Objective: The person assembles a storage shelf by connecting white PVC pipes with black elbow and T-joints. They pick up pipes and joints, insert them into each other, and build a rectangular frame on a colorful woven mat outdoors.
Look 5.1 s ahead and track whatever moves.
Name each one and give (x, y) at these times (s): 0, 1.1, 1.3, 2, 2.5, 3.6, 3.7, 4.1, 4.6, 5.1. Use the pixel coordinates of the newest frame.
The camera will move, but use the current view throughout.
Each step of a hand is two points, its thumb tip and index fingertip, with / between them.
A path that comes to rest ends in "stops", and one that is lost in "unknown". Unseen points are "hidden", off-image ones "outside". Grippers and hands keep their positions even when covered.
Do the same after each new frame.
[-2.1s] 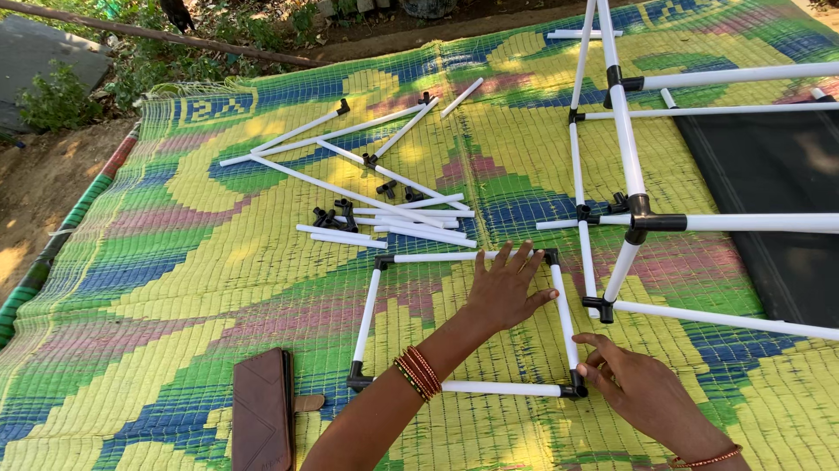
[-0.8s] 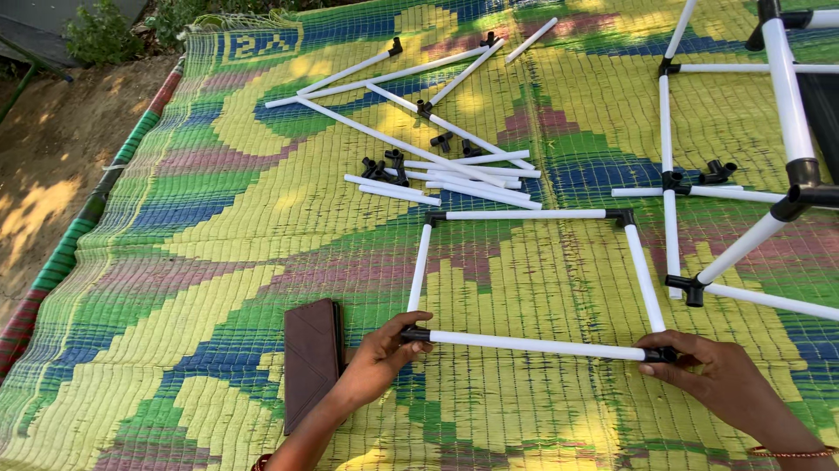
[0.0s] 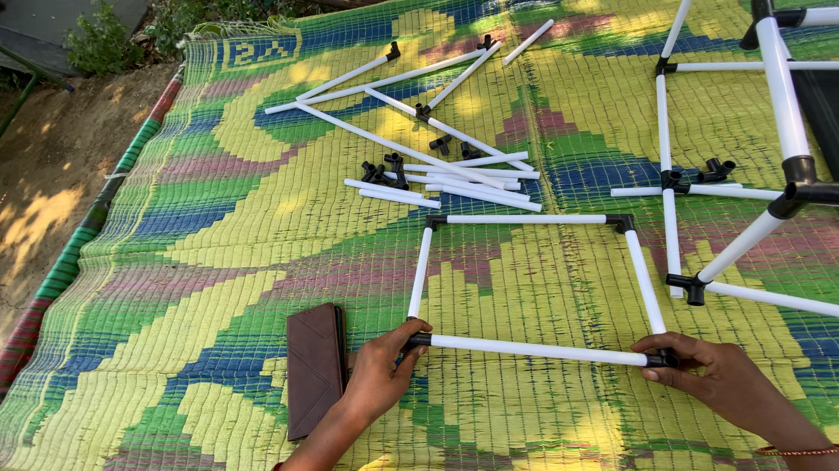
long white pipe: (537, 351) (496, 377) (494, 383) (492, 384) (526, 370) (543, 375) (542, 375) (542, 371) (543, 373) (551, 347)
long white pipe: (526, 218) (524, 228) (522, 230) (517, 224) (551, 216) (531, 220) (530, 215) (526, 220) (526, 226) (532, 210)
short white pipe: (419, 272) (409, 279) (414, 271) (396, 273) (436, 257) (417, 286) (414, 283) (416, 287) (421, 291) (431, 275)
short white pipe: (645, 283) (628, 318) (620, 322) (627, 326) (663, 304) (662, 289) (662, 287) (657, 285) (656, 290) (656, 272)
black corner connector: (663, 360) (615, 408) (606, 414) (616, 421) (652, 397) (669, 380) (669, 379) (668, 374) (667, 375) (670, 347)
black corner connector: (621, 221) (629, 237) (627, 242) (630, 240) (661, 221) (639, 221) (639, 217) (630, 219) (629, 225) (631, 208)
black corner connector: (435, 221) (438, 226) (440, 230) (429, 216) (458, 218) (431, 224) (428, 218) (427, 226) (432, 233) (439, 220)
black corner connector: (417, 340) hidden hidden (404, 345) hidden (420, 361) (419, 360) (423, 364) (425, 363) (431, 341)
left hand: (421, 348)/(428, 324) (605, 248)/(587, 215) (648, 240)/(610, 248) (655, 246)/(621, 250) (510, 321)/(505, 277) (433, 331)/(433, 318) (430, 329)/(429, 317) (435, 334)/(432, 323) (438, 334)/(432, 322) (408, 317)/(400, 297)
right hand: (639, 374)/(635, 354) (615, 362)/(612, 362) (621, 376)/(611, 363) (636, 358)/(623, 370) (654, 356)/(638, 329) (656, 323)/(642, 320) (655, 322)/(641, 319) (652, 318)/(635, 317) (647, 322)/(635, 320) (656, 333)/(669, 299)

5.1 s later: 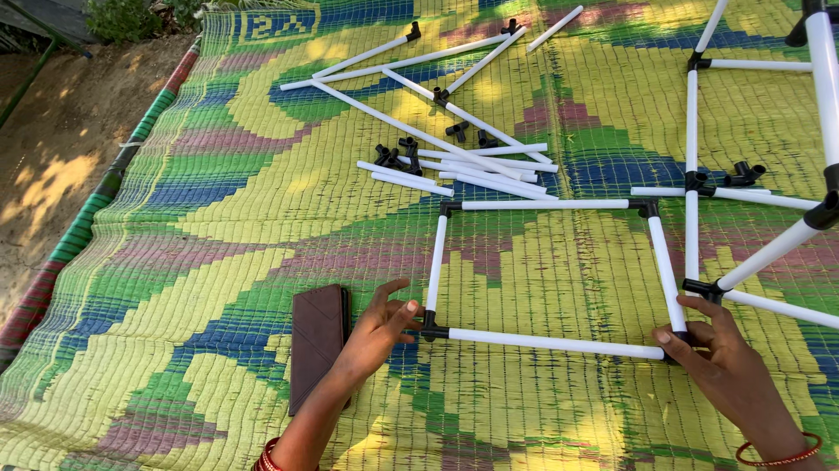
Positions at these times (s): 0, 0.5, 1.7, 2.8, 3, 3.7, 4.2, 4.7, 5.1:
long white pipe: (553, 343) (553, 345) (558, 342) (534, 329) (528, 328) (524, 339) (516, 341) (525, 348) (525, 346)
long white pipe: (544, 204) (545, 203) (548, 201) (546, 196) (545, 195) (558, 202) (565, 207) (565, 200) (567, 208)
short white pipe: (437, 263) (437, 265) (441, 262) (436, 246) (435, 242) (436, 252) (440, 252) (446, 259) (440, 255)
short white pipe: (667, 273) (666, 272) (668, 268) (657, 271) (655, 270) (671, 281) (670, 287) (672, 276) (679, 286)
black corner connector: (675, 351) (677, 348) (679, 345) (658, 344) (652, 345) (664, 368) (653, 366) (658, 366) (665, 375)
black corner connector: (646, 207) (647, 203) (648, 201) (648, 203) (648, 201) (671, 208) (674, 216) (676, 199) (679, 217)
black corner connector: (448, 208) (450, 208) (453, 206) (456, 194) (456, 192) (467, 202) stops
black corner connector: (433, 328) (435, 332) (438, 328) (424, 307) (421, 304) (413, 312) (412, 311) (424, 322) (414, 314)
left hand: (411, 303)/(404, 283) (427, 331)/(424, 302) (423, 337)/(429, 326) (425, 321)/(411, 283) (442, 322)/(427, 281) (630, 378)/(630, 356) (620, 381)/(613, 374) (635, 383)/(624, 373) (628, 390)/(613, 372)
right hand: (662, 335)/(679, 302) (664, 354)/(682, 312) (686, 346)/(686, 320) (675, 361)/(664, 314) (655, 364)/(657, 318) (623, 362)/(618, 340) (629, 355)/(614, 353) (634, 353)/(619, 346) (648, 350)/(628, 357)

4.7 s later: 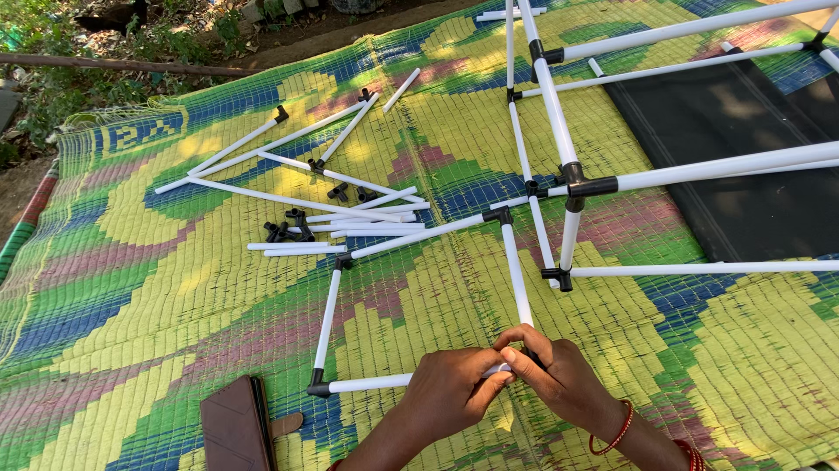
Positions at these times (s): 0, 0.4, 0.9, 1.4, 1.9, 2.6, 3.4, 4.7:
long white pipe: (419, 378) (421, 376) (387, 423) (376, 456) (414, 457) (363, 366) (366, 388) (209, 291)
long white pipe: (418, 237) (424, 243) (415, 263) (411, 262) (403, 240) (391, 179) (303, 182) (416, 214)
short white pipe: (328, 318) (324, 315) (288, 329) (263, 346) (310, 348) (326, 191) (400, 201) (205, 88)
short white pipe: (516, 277) (523, 285) (522, 337) (540, 345) (523, 317) (459, 415) outside (362, 414)
black corner connector: (527, 357) (537, 362) (528, 425) (550, 460) (536, 421) hidden hidden (468, 428)
black corner connector: (499, 215) (505, 230) (509, 267) (518, 261) (498, 213) (481, 311) (153, 342) (448, 420)
black corner connector: (343, 262) (343, 262) (321, 268) (306, 275) (322, 274) (329, 107) (395, 99) (323, 20)
black corner connector: (319, 385) (311, 379) (258, 405) (220, 433) (302, 427) (332, 261) (409, 286) (114, 158)
left hand: (509, 379)/(502, 373) (509, 387)/(497, 374) (488, 460)/(473, 426) outside/(441, 467) (489, 389)/(483, 352) (430, 402)/(478, 440) (214, 390)/(258, 467) (407, 332)/(399, 267)
right hand: (507, 352)/(501, 349) (519, 346)/(510, 356) (504, 404)/(501, 415) (530, 417)/(525, 411) (511, 409)/(508, 365) (458, 454)/(458, 407) unknown

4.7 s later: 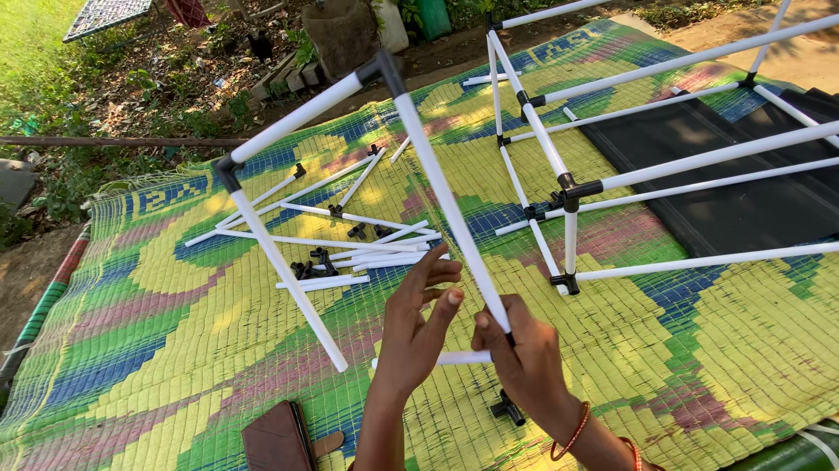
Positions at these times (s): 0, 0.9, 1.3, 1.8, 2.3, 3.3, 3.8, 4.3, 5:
long white pipe: (288, 279) (342, 250) (114, 316) (232, 180) (325, 165) (283, 155) (346, 224) (379, 336) (387, 322)
long white pipe: (452, 209) (402, 266) (230, 300) (446, 266) (488, 317) (435, 339) (359, 375) (405, 335) (462, 307)
short white pipe: (296, 119) (315, 144) outside (395, 100) (546, 141) (449, 129) (484, 209) (496, 310) (499, 303)
short white pipe: (430, 360) (368, 419) (376, 361) (393, 394) stops
black corner connector: (505, 347) (452, 401) (450, 378) (459, 392) stops
black corner connector: (384, 69) (355, 128) (35, 161) (508, 174) hidden hidden (490, 337) (522, 281) (567, 265)
black corner connector: (227, 171) (299, 163) outside (263, 38) (456, 34) (364, 41) (436, 153) (445, 277) (450, 267)
left hand: (462, 288)/(447, 245) (394, 279)/(417, 319) (270, 324)/(310, 348) (447, 293)/(441, 312) (504, 323)/(482, 328) (490, 314)/(488, 302) (416, 370)/(416, 360) (458, 327)/(455, 320) (507, 305)/(504, 289)
right hand: (480, 317)/(482, 320) (422, 404)/(435, 409) (425, 374)/(440, 381) (498, 318)/(507, 303) (559, 181)/(567, 187) (486, 171)/(503, 157) (508, 245)/(518, 251) (515, 295)/(517, 299) (572, 253)/(550, 282)

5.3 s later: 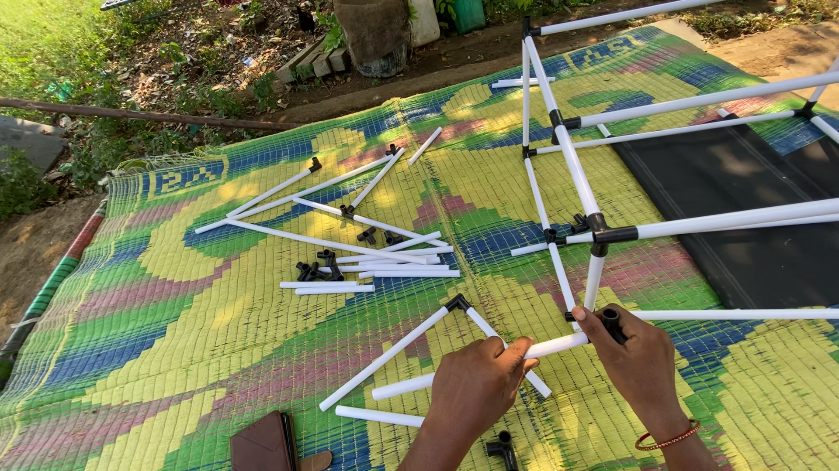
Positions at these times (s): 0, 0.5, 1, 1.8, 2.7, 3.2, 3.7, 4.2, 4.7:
long white pipe: (384, 358) (384, 358) (384, 358) (385, 313) (391, 375) (374, 418) (389, 427) (345, 425) (396, 411)
long white pipe: (480, 366) (486, 391) (412, 392) (413, 372) stops
short white pipe: (509, 352) (509, 352) (509, 352) (515, 351) (514, 432) (530, 404) (543, 388) (521, 401) hidden
black corner connector: (611, 323) (642, 353) (533, 409) (516, 391) stops
black corner connector: (458, 304) (458, 304) (458, 304) (485, 294) (469, 381) (474, 362) (467, 350) (411, 330) (511, 377)
left hand: (535, 364)/(525, 347) (523, 380)/(528, 388) (455, 381)/(442, 380) (426, 315)/(425, 300) (506, 383)/(501, 353) (485, 355)/(493, 335) (474, 340)/(478, 322) (413, 319)/(412, 294) (520, 394)/(510, 321)
right hand: (580, 316)/(590, 338) (621, 325)/(625, 338) (523, 432)/(544, 411) (521, 367)/(521, 347) (512, 404)/(517, 452) (514, 398)/(517, 417) (509, 385)/(520, 364) (508, 408)/(518, 402) (527, 374)/(518, 368)

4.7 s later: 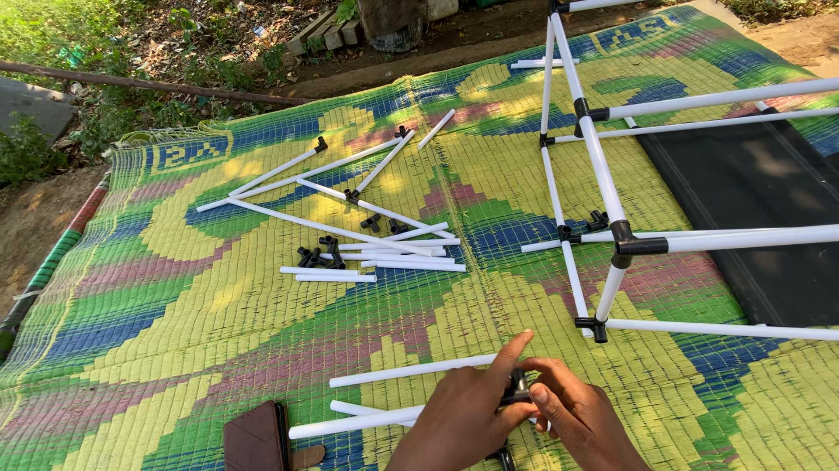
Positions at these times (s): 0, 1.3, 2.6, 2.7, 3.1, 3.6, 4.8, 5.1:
long white pipe: (393, 417) (452, 411) (408, 372) (408, 371) (407, 372) (420, 370) (511, 379) (583, 351)
black corner connector: (516, 389) (581, 396) (538, 366) (540, 366) (543, 361) (554, 371) (655, 423) (730, 415)
left hand: (525, 408)/(519, 329) (551, 423)/(545, 421) (507, 377)/(510, 357) (506, 377)/(511, 358) (513, 376)/(510, 360) (520, 380)/(518, 369) (500, 386)/(503, 374) (469, 336)/(463, 311)
right hand: (533, 385)/(524, 377) (562, 390)/(574, 406) (536, 397)/(542, 353) (538, 397)/(543, 355) (541, 389)/(545, 350) (545, 393)/(539, 362) (523, 396)/(520, 366) (593, 364)/(585, 340)

